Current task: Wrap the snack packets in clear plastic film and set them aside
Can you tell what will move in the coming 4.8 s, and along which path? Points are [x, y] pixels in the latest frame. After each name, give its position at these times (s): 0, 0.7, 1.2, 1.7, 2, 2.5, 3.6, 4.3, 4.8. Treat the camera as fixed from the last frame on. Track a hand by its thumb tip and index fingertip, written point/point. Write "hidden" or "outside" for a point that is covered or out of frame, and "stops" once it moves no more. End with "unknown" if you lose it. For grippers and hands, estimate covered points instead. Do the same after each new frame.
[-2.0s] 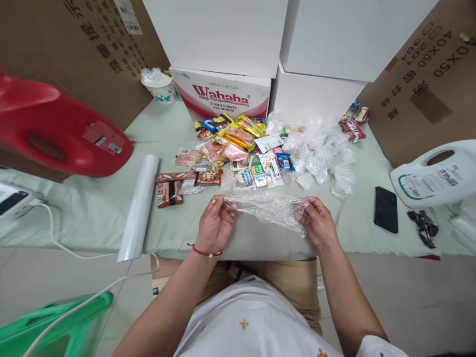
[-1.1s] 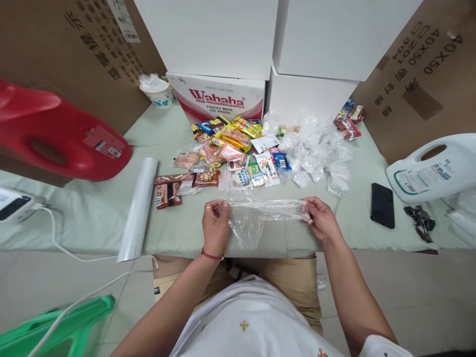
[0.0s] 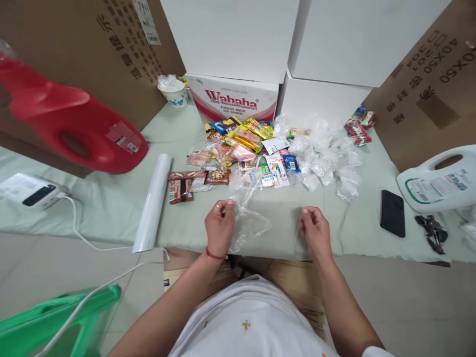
clear plastic film sheet: [247, 210] [262, 226] [285, 216] [288, 216] [290, 225] [287, 231] [292, 224] [301, 232] [287, 232]
left hand: [233, 201]/[235, 209] [212, 211]/[214, 219] [259, 210]/[265, 202] [259, 210]/[265, 199] [254, 212]/[261, 201] [264, 215]/[269, 205] [251, 221]/[241, 231] [275, 227]/[264, 233] [256, 226]/[246, 211]
right hand: [296, 211]/[299, 211] [305, 215]/[304, 223] [328, 202]/[322, 208] [286, 229]/[287, 227] [294, 266]/[295, 272] [296, 200]/[299, 193] [331, 203]/[331, 205] [343, 236]/[342, 240] [351, 243]/[351, 240]

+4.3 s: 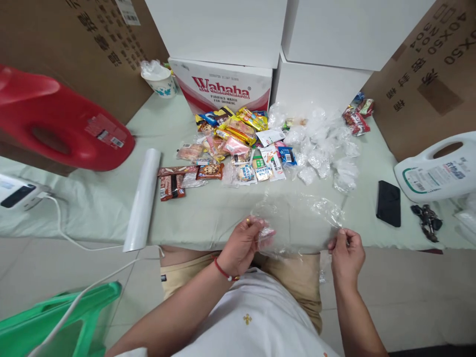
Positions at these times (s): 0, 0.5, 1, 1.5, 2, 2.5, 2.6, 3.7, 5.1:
clear plastic film sheet: [297, 226] [283, 227] [267, 225] [282, 221] [276, 221] [270, 224] [268, 224] [270, 221] [271, 231]
white snack packet: [273, 163] [273, 163] [273, 163] [273, 163] [269, 160] [289, 176] [285, 174] [321, 299] [283, 209]
left hand: [270, 222]/[259, 228] [250, 222]/[241, 206] [236, 216]/[231, 215] [258, 214]/[263, 204] [251, 239]/[253, 204] [235, 229]/[237, 213] [232, 231]/[234, 217] [242, 229]/[241, 203] [259, 207]/[264, 193]
right hand: [340, 229]/[339, 232] [348, 235]/[348, 232] [284, 194]/[278, 184] [295, 189]/[296, 172] [267, 162]/[275, 157] [299, 175]/[294, 174] [293, 173]/[287, 174] [329, 301]/[333, 310] [290, 219]/[283, 208]

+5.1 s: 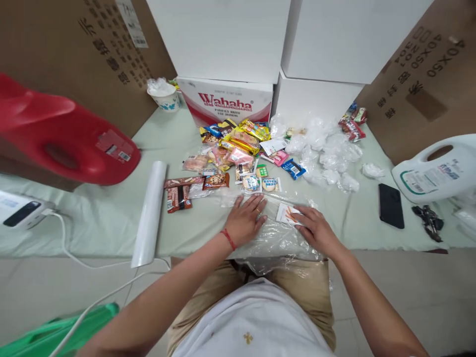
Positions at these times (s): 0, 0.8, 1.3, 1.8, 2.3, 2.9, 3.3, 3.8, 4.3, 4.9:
clear plastic film sheet: [279, 238] [282, 234] [281, 233] [279, 237] [276, 233] [276, 230] [271, 237] [273, 234] [268, 224] [282, 219]
white snack packet: [292, 215] [275, 213] [275, 213] [275, 213] [275, 213] [275, 213] [280, 217] [280, 216] hidden hidden
white snack packet: [273, 146] [270, 146] [291, 159] [269, 224] [273, 221] [279, 223] [277, 227] [278, 226] [272, 226] [284, 220]
left hand: [267, 215]/[270, 201] [256, 211]/[265, 200] [255, 210]/[264, 200] [247, 207]/[258, 200] [250, 206]/[257, 201] [244, 207]/[249, 210] [222, 253]/[243, 242] [246, 257]/[254, 248] [240, 221]/[239, 214] [270, 221]/[276, 216]
right hand: [297, 225]/[289, 215] [279, 157]/[273, 150] [281, 162]/[274, 144] [277, 215]/[272, 200] [276, 217]/[273, 211] [296, 209]/[289, 210] [307, 268]/[299, 238] [307, 232]/[301, 234] [295, 218]/[288, 210] [304, 211]/[308, 197]

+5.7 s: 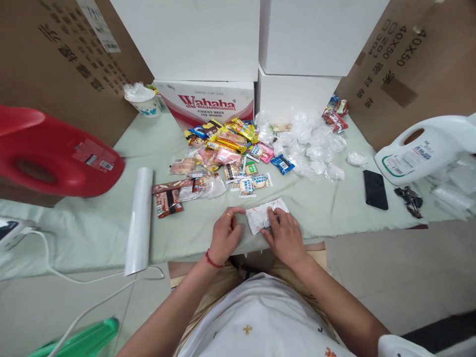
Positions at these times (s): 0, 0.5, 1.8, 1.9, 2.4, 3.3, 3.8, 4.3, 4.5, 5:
clear plastic film sheet: [266, 215] [277, 209] [330, 117] stops
white snack packet: [266, 215] [277, 209] [330, 117] stops
clear plastic film sheet: [335, 173] [335, 173] [335, 173] [337, 153] [290, 209] [285, 218] [283, 216] [284, 206] [278, 206] [273, 198]
left hand: [242, 225]/[248, 210] [270, 222]/[269, 208] [269, 227]/[273, 228] [269, 228]/[273, 229] [286, 213]/[280, 216] [274, 217]/[270, 222] [282, 233]/[273, 206] [274, 210]/[274, 216] [256, 200]/[254, 209] [266, 212]/[261, 219]
right hand: [264, 230]/[268, 209] [281, 236]/[269, 225] [342, 144]/[346, 144] [336, 157]/[341, 155] [289, 221]/[284, 199] [294, 209]/[293, 211] [307, 206]/[306, 207] [289, 207]/[286, 205] [290, 202]/[290, 207] [278, 195]/[278, 195]

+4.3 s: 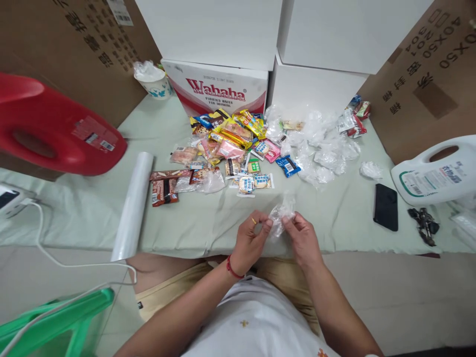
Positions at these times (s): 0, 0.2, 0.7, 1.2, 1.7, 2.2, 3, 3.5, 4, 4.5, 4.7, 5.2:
clear plastic film sheet: [280, 217] [275, 216] [270, 208] [253, 211] [248, 206] [254, 205] [261, 219] [261, 225] [249, 229] [268, 228] [262, 229] [278, 225]
left hand: [271, 218]/[269, 224] [252, 205]/[249, 213] [260, 220]/[255, 225] [228, 206]/[222, 210] [225, 208]/[220, 210] [220, 214]/[215, 213] [254, 195]/[246, 190] [218, 203]/[219, 210] [222, 206]/[222, 216] [222, 212]/[221, 221] [222, 223]/[221, 215] [253, 219]/[260, 203]
right hand: [287, 217]/[284, 212] [289, 212]/[288, 215] [277, 202]/[278, 201] [293, 204]/[292, 207] [262, 216]/[269, 205] [293, 203]/[296, 207] [258, 221]/[268, 205] [307, 220]/[306, 222] [262, 224]/[262, 209] [300, 185]/[300, 192] [292, 195]/[298, 182] [301, 176]/[302, 175]

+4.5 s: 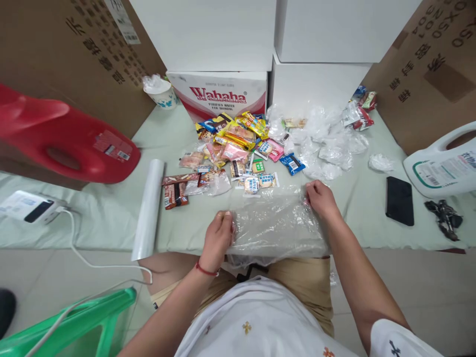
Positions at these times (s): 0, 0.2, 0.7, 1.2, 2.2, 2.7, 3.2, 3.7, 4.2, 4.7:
clear plastic film sheet: [274, 226] [267, 227] [284, 224] [281, 219] [271, 215] [272, 228] [276, 221] [279, 207] [270, 207] [260, 212]
blue snack packet: [292, 164] [292, 164] [292, 164] [299, 156] [236, 125] [262, 220] [263, 217] [263, 217] [263, 213] [258, 211]
blue snack packet: [209, 127] [209, 127] [209, 127] [209, 127] [226, 118] [258, 174] [281, 216] [281, 216] [283, 212] hidden
left hand: [228, 212]/[229, 221] [228, 222]/[227, 215] [259, 217]/[265, 202] [259, 220]/[262, 199] [256, 215]/[260, 198] [245, 206]/[256, 189] [240, 254]/[250, 255] [240, 202]/[238, 200] [248, 206]/[243, 207] [252, 206]/[252, 206]
right hand: [305, 181]/[306, 188] [297, 192]/[302, 179] [305, 173]/[307, 171] [293, 161]/[295, 150] [231, 139]/[221, 115] [276, 237]/[264, 211] [313, 247]/[302, 244] [310, 188]/[308, 188] [273, 188]/[270, 189] [270, 226]/[254, 222]

